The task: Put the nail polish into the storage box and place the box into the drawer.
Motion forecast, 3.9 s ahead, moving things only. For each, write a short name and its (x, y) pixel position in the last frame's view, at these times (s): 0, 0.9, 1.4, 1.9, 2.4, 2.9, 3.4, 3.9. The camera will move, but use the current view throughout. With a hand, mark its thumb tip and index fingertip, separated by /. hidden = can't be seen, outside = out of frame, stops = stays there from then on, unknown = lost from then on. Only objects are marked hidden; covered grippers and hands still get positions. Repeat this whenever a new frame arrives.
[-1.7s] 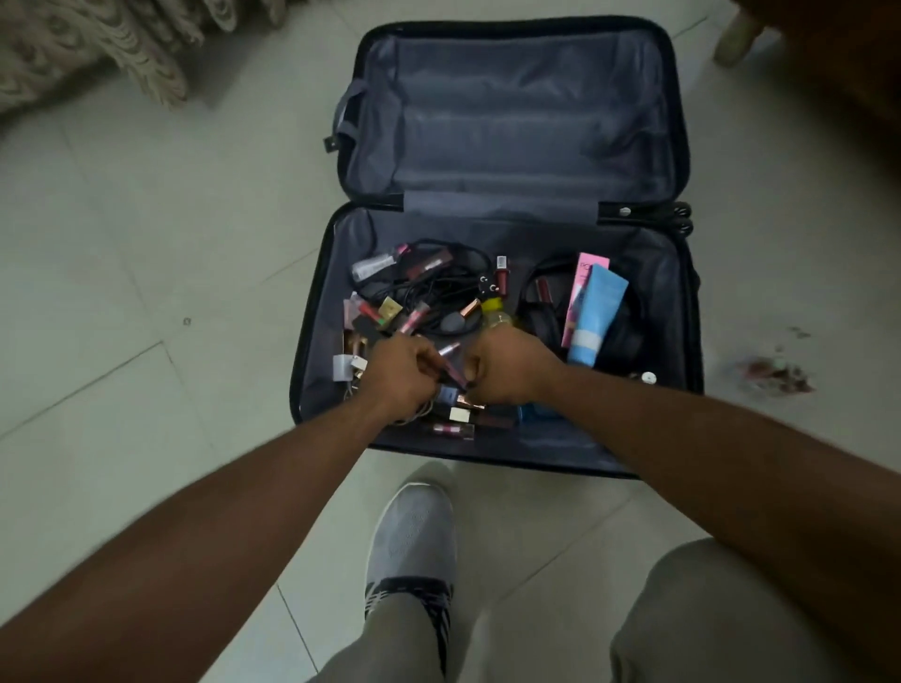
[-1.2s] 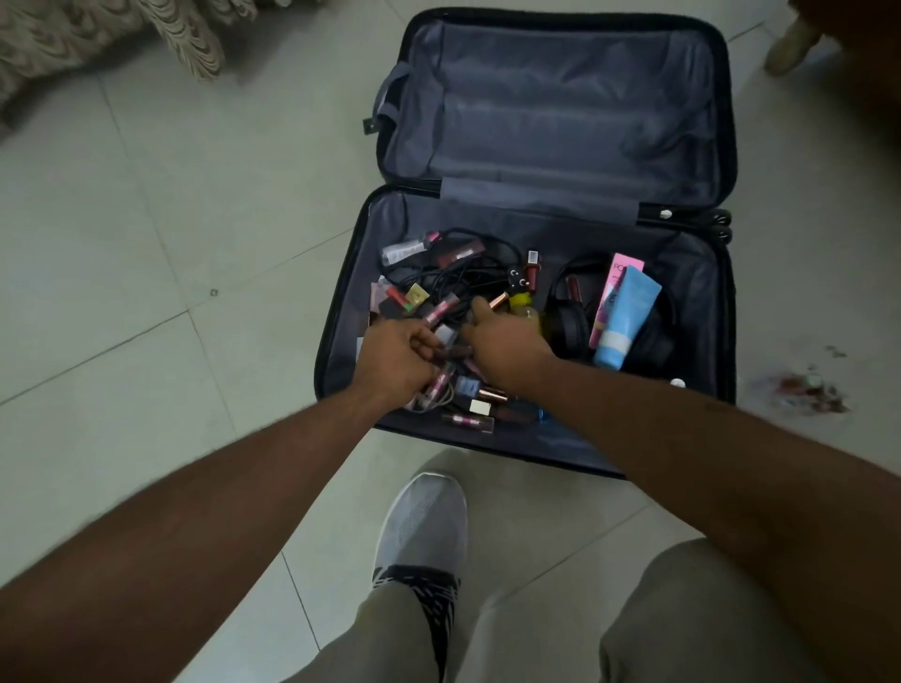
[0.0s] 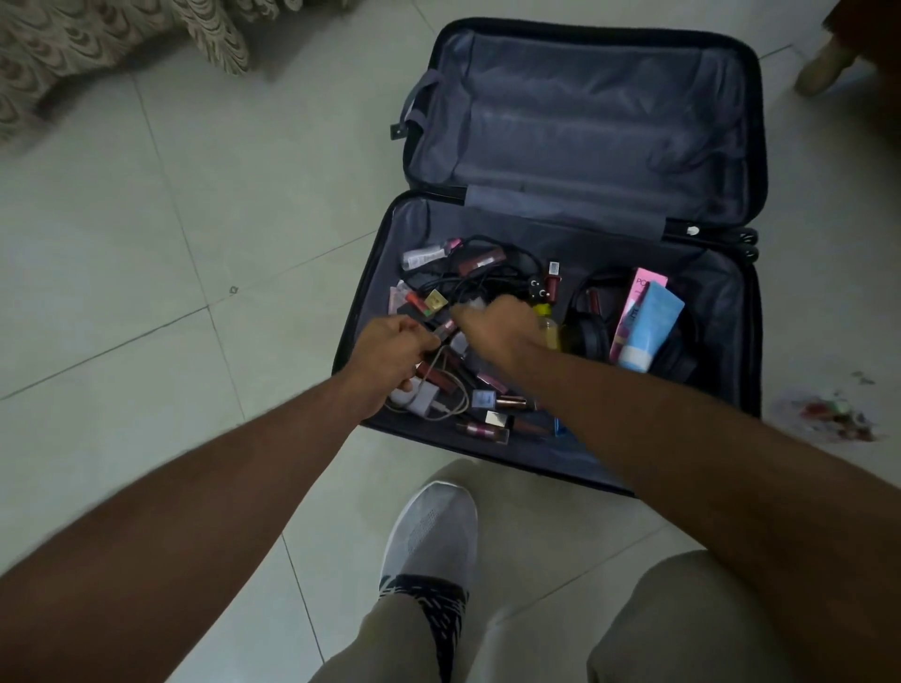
small pink nail polish bottle: hidden (789, 313) (848, 388) (847, 398) (848, 392) stops
small red nail polish bottle: (448, 327) (840, 364) outside outside outside (861, 437) (867, 432) (838, 425)
left hand: (434, 341)/(426, 346) (787, 343)/(805, 332) (838, 414)/(854, 407) (828, 423)/(865, 414) (840, 420)/(859, 410) (837, 413)/(854, 402) (834, 420)/(861, 411) (828, 418)/(858, 407)
right hand: (458, 308)/(475, 331) (850, 362)/(842, 369) outside (900, 456)/outside outside (864, 452)/(877, 434) (878, 453)/(873, 438) (851, 434)/(861, 424)

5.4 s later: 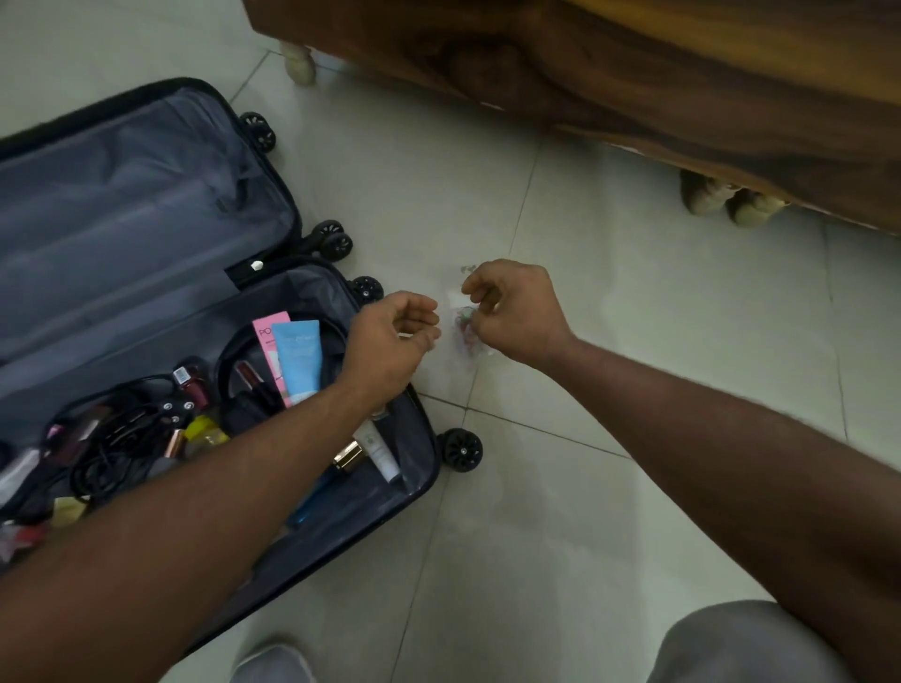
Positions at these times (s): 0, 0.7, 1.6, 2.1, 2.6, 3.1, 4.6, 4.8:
red nail polish with green cap: (30, 535) hidden hidden hidden hidden hidden (482, 291) (475, 295)
left hand: (426, 337)/(430, 312) outside (14, 576)/outside outside outside outside (473, 325)/(478, 305) (478, 329)/(480, 303)
right hand: (487, 317)/(468, 294) (109, 525)/(90, 528) (25, 557)/(43, 535) (102, 544)/(80, 555) (97, 566)/(80, 578) (161, 611)/(151, 603) (528, 320)/(525, 300) (514, 331)/(510, 316)

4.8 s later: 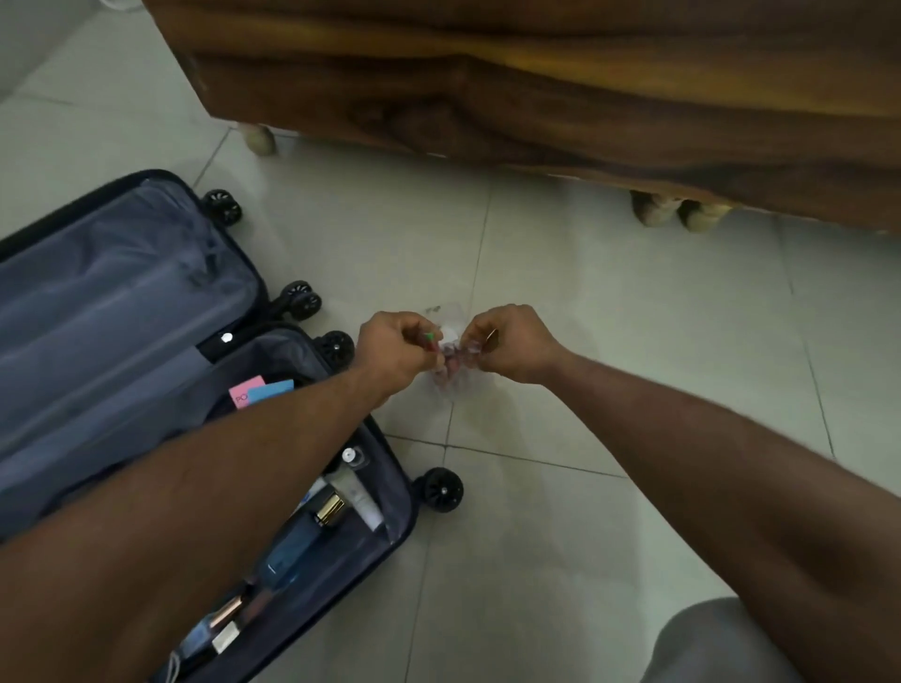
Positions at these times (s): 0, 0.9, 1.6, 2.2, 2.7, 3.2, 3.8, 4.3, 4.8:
clear plastic storage box: (452, 359) (452, 359) (454, 355) (474, 375) (483, 361) (484, 365) (495, 362) (549, 312) hidden
left hand: (439, 370)/(437, 345) (448, 358)/(448, 329) (439, 371)/(442, 363) (460, 416)/(452, 345) (478, 395)/(459, 358) (464, 401)/(466, 356) (496, 391)/(487, 356) (552, 352)/(522, 290) unknown
right hand: (475, 366)/(469, 353) (498, 359)/(492, 343) (496, 323)/(488, 316) (504, 346)/(496, 344) (515, 361)/(506, 331) (505, 396)/(497, 340) (506, 409)/(515, 347) (596, 390)/(602, 294) unknown

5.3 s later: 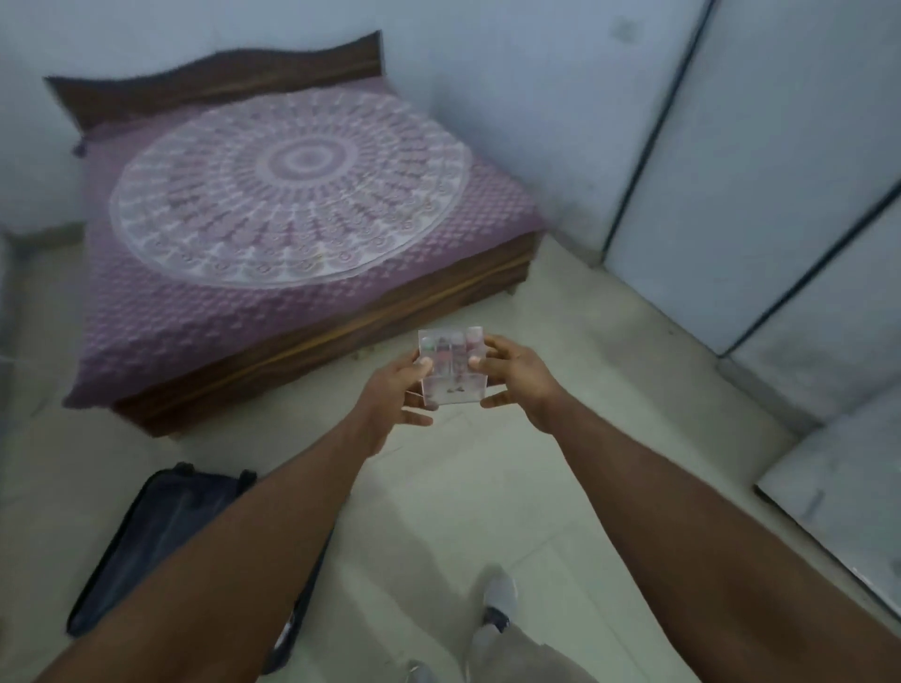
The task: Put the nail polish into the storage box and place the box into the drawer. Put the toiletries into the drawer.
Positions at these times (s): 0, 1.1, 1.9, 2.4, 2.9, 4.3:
clear plastic storage box: (452, 365) outside outside outside outside outside
left hand: (429, 363)/(441, 359) outside outside outside outside (818, 464)/(814, 467)
right hand: (473, 363)/(469, 344) outside outside outside outside (866, 463)/(849, 461)

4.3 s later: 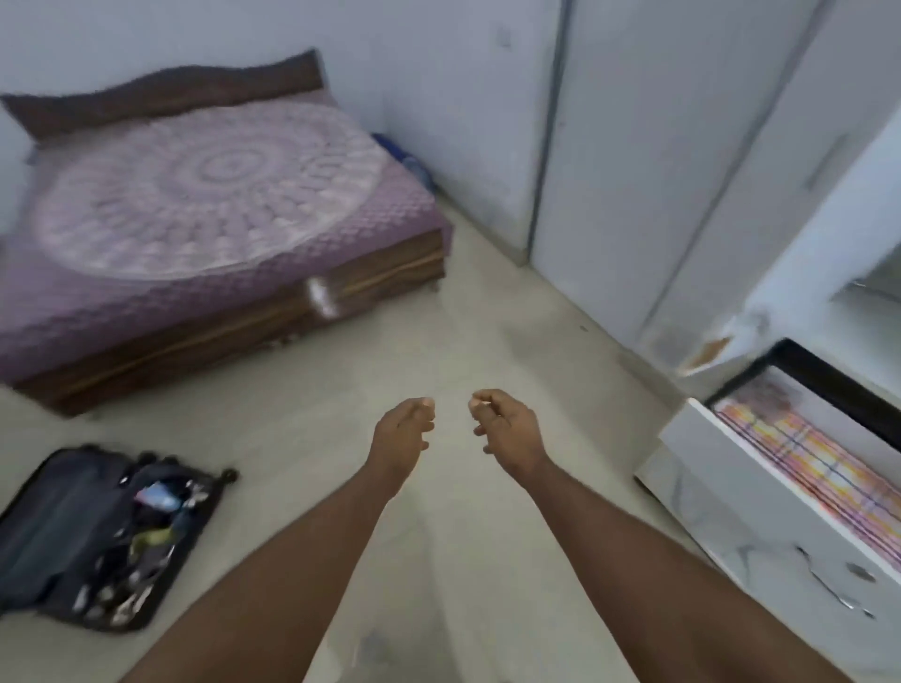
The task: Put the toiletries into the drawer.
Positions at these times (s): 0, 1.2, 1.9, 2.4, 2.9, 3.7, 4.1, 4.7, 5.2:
blue perfume bottle with gold cap: hidden hidden hidden (149, 540) (123, 552) (127, 543) (123, 539) (58, 494) (46, 410)
pink cosmetic carton: hidden (149, 497) (149, 497) (149, 497) (139, 493) (149, 491) (149, 487) (100, 459) (110, 372)
light blue cream tube: (159, 497) (159, 497) (159, 497) (159, 497) (149, 488) hidden hidden (129, 469) (133, 405)
left hand: (430, 403)/(438, 408) outside (126, 563)/(125, 562) (132, 535)/(141, 541) (126, 543)/(127, 547) (133, 541)/(124, 548) (128, 538)/(119, 543) (65, 499)/(47, 503) (33, 423)/(37, 408)
right hand: (474, 404)/(470, 403) (31, 494)/(35, 489) (159, 541)/(155, 539) (140, 542)/(147, 537) (143, 510)/(144, 506) (152, 505)/(152, 486) (149, 496)/(151, 487) (86, 463)/(84, 461) (67, 376)/(81, 381)

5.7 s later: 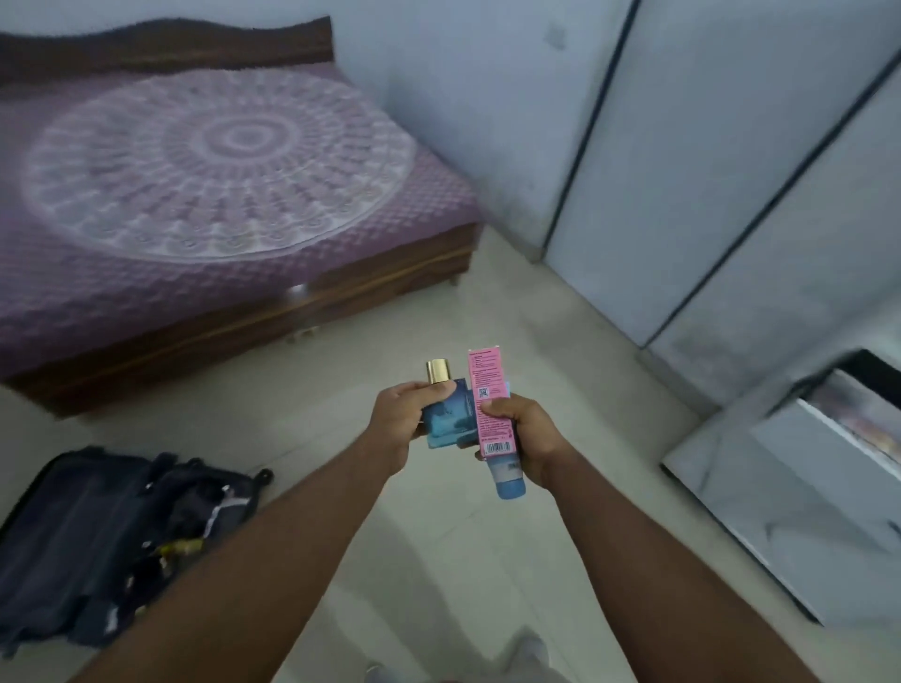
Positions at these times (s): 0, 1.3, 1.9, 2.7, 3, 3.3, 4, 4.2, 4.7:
blue perfume bottle with gold cap: (449, 413) outside (887, 402) (855, 413) (857, 410) (850, 412) (870, 417) stops
pink cosmetic carton: (491, 400) outside (871, 420) (835, 428) (819, 427) (815, 428) (875, 435) (860, 435) (847, 440)
light blue cream tube: (504, 463) outside (884, 447) (850, 455) (842, 459) (847, 465) outside (897, 466) (884, 465)
left hand: (456, 390)/(445, 396) outside (857, 404)/(863, 410) (833, 418)/(826, 409) (829, 402)/(824, 399) (818, 404)/(818, 399) outside (889, 420)/(883, 423) (858, 416)/(850, 415)
right hand: (484, 413)/(473, 407) outside (876, 411)/(872, 417) (839, 425)/(846, 422) (830, 429)/(830, 420) (830, 433)/(823, 423) (884, 441)/(891, 436) (885, 438)/(884, 441) (873, 433)/(875, 443)

